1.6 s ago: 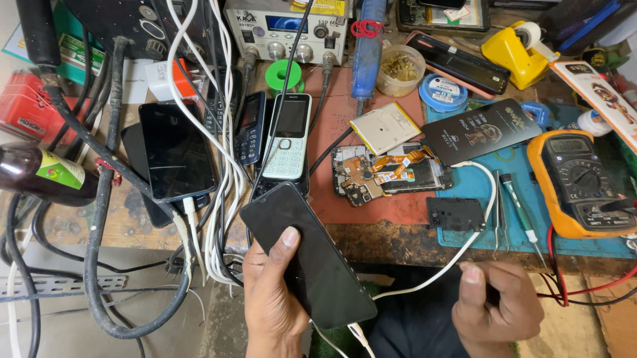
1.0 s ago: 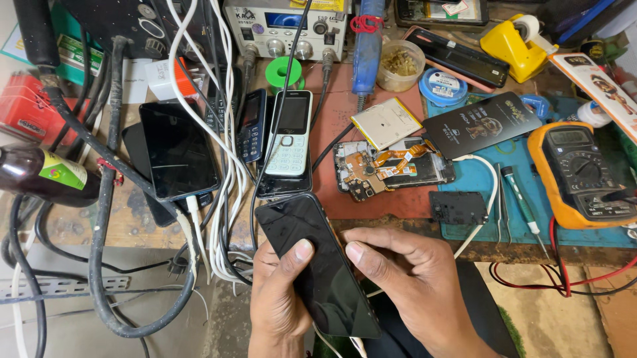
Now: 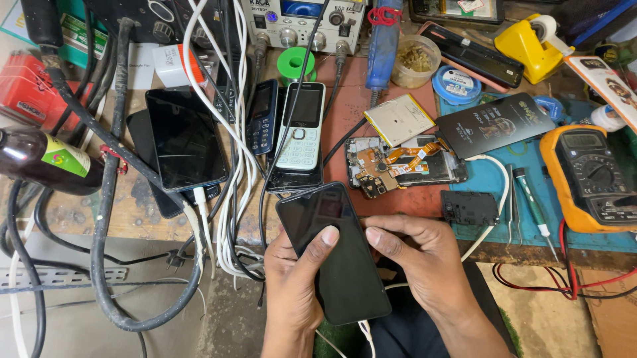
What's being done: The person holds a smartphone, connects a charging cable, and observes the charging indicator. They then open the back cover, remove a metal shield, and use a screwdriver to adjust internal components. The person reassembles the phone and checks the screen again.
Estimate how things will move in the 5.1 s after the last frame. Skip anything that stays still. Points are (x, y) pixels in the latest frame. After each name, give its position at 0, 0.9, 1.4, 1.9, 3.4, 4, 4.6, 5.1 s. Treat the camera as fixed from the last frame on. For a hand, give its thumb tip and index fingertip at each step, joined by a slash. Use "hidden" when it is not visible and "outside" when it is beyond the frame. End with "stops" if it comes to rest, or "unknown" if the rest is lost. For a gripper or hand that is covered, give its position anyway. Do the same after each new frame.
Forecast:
black smartphone with open back: (333, 254) (358, 245) (359, 248) (345, 280) (409, 276) (411, 280) (394, 286) (400, 276)
left hand: (329, 234)/(327, 218) (358, 225)/(354, 211) (358, 225)/(355, 212) (303, 251)/(335, 223) (405, 286)/(409, 241) (399, 270)/(403, 237) (389, 263)/(397, 253) (399, 273)/(397, 241)
right hand: (374, 236)/(364, 222) (397, 228)/(387, 216) (397, 230)/(387, 218) (403, 244)/(390, 238) (434, 244)/(416, 230) (429, 249)/(413, 237) (410, 257)/(403, 253) (419, 247)/(409, 234)

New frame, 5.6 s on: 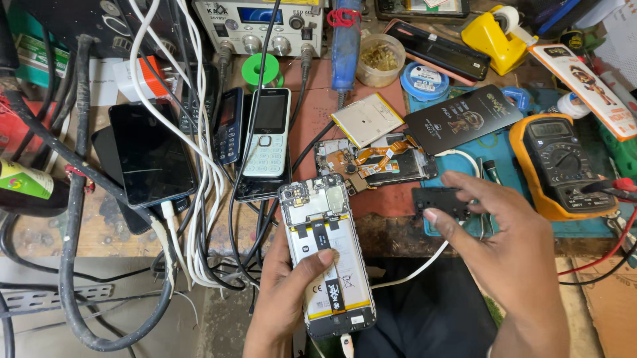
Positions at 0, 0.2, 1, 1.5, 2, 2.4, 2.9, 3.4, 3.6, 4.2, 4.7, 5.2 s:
black smartphone with open back: (326, 257) (326, 256) (327, 260) (332, 261) (328, 268) (323, 269) (325, 277) (328, 275) (325, 275) (314, 286) (316, 288) (328, 284)
black motherboard shield cover: (440, 204) (440, 204) (450, 181) (358, 212) (321, 211) (320, 214) (327, 222) (329, 224) (325, 225) (315, 245) (309, 247) (325, 237)
left hand: (328, 253)/(321, 216) (323, 253)/(318, 213) (321, 254)/(318, 216) (324, 247)/(324, 220) (311, 254)/(317, 225) (277, 241)/(312, 223) (284, 242)/(318, 231) (288, 237)/(321, 239) (284, 237)/(317, 241) (265, 238)/(300, 241) (295, 238)/(307, 238) (323, 243)/(333, 237)
right hand: (431, 217)/(453, 172) (437, 231)/(455, 177) (471, 194)/(474, 176) (381, 211)/(387, 186) (333, 211)/(343, 183) (329, 220)/(344, 191) (332, 220)/(352, 200) (331, 219)/(352, 203) (334, 223)/(343, 197) (332, 241)/(328, 231) (336, 232)/(325, 229) (355, 214)/(344, 211)

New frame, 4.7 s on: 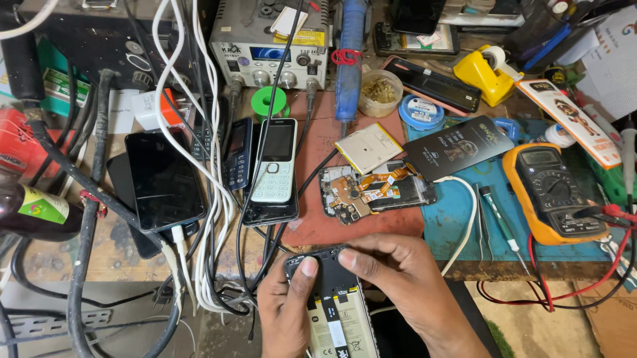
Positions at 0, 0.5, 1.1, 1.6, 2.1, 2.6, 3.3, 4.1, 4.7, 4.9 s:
black smartphone with open back: (330, 313) (343, 309) (342, 296) (361, 283) (364, 277) (359, 281) (361, 281) (350, 289) (350, 302) (350, 315)
black motherboard shield cover: (320, 271) (337, 262) (323, 245) (333, 235) (333, 232) (329, 235) (333, 235) (322, 243) (330, 250) (342, 261)
green precision screwdriver: (503, 227) (503, 227) (504, 223) (610, 146) (526, 61) (519, 67) (410, 191) (376, 208) (358, 207) (379, 224)
left hand: (309, 264)/(319, 263) (337, 269)/(345, 263) (322, 249)/(329, 239) (332, 242)/(330, 221) (335, 239)/(333, 222) (330, 248)/(330, 225) (336, 250)/(335, 228) (328, 254)/(334, 244) (332, 259)/(339, 252) (341, 272)/(349, 266)
right hand: (350, 259)/(338, 255) (368, 241)/(356, 238) (510, 227)/(525, 204) (591, 157)/(608, 151) (521, 70)/(540, 62) (510, 79)/(529, 68) (407, 202)/(420, 170) (365, 225)/(380, 192) (356, 225)/(381, 185) (371, 243)/(397, 204)

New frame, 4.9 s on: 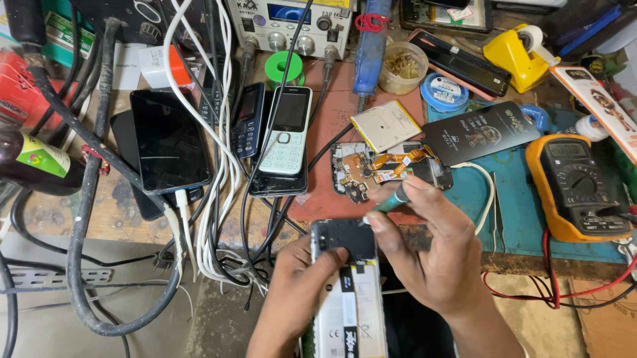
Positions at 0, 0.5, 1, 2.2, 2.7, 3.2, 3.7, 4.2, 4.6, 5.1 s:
black smartphone with open back: (347, 296) (398, 286) (402, 291) (400, 287) (411, 297) (407, 297) (412, 306) (410, 309) (413, 304) (409, 302)
black motherboard shield cover: (343, 241) (377, 235) (396, 236) (392, 236) (402, 242) (403, 243) (409, 251) (407, 253) (409, 250) (405, 248)
green precision screwdriver: (388, 204) (427, 206) (451, 217) (484, 189) (466, 211) (606, 92) (578, 91) (599, 96) (534, 238) (514, 240)
left hand: (341, 251)/(351, 247) (382, 247)/(358, 221) (394, 252)/(355, 211) (397, 252)/(362, 210) (409, 259)/(372, 213) (405, 260)/(365, 218) (411, 268)/(372, 223) (408, 273)/(367, 228) (412, 266)/(369, 220) (409, 262)/(365, 218)
right hand: (379, 223)/(414, 180) (412, 217)/(459, 192) (427, 222)/(470, 205) (459, 231)/(505, 205) (460, 240)/(485, 214) (619, 90)/outside (589, 96)/(632, 92) (620, 98)/outside (550, 242)/(610, 230) (519, 245)/(578, 234)

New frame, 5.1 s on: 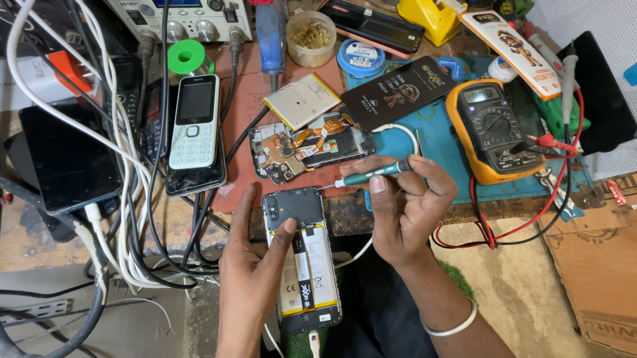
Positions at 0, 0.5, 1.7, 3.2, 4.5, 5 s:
green precision screwdriver: (366, 177) (362, 179) (341, 201) (319, 181) (315, 171) outside
left hand: (292, 221)/(253, 187) (290, 224)/(253, 186) (287, 227)/(250, 186) (287, 229)/(248, 187) stops
right hand: (377, 182)/(413, 158) (372, 183)/(404, 160) (322, 207)/(336, 179) (323, 200)/(337, 166) (312, 198)/(333, 152) outside

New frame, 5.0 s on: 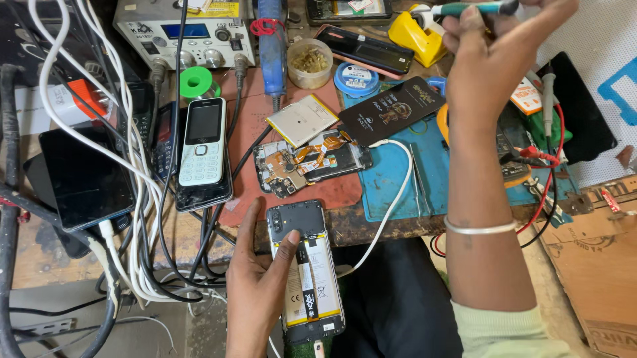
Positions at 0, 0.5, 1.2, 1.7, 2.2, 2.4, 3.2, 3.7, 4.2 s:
black smartphone with open back: (306, 271) (303, 255) (299, 256) (297, 256) (298, 256) (297, 257) (293, 261) stops
black motherboard shield cover: (296, 221) (293, 206) (290, 208) (288, 208) (288, 209) (288, 209) (270, 219) (269, 219) hidden
green precision screwdriver: (458, 9) (425, 27) (347, 123) (305, 173) (305, 175) (304, 175) (239, 177) (241, 181) (235, 185)
left hand: (294, 237)/(257, 200) (293, 216)/(258, 187) (288, 222)/(255, 185) (287, 222)/(257, 187) (287, 222)/(260, 187) (286, 223)/(260, 189) (282, 234)/(252, 200) (281, 228)/(255, 197) (281, 235)/(255, 205)
right hand: (469, 17)/outside (434, 25)/(464, 6) (360, 119)/(395, 93) (315, 175)/(341, 147) (318, 175)/(341, 148) (318, 178)/(342, 150) (239, 194)/(241, 144) (246, 207)/(232, 155) (239, 203)/(223, 157)

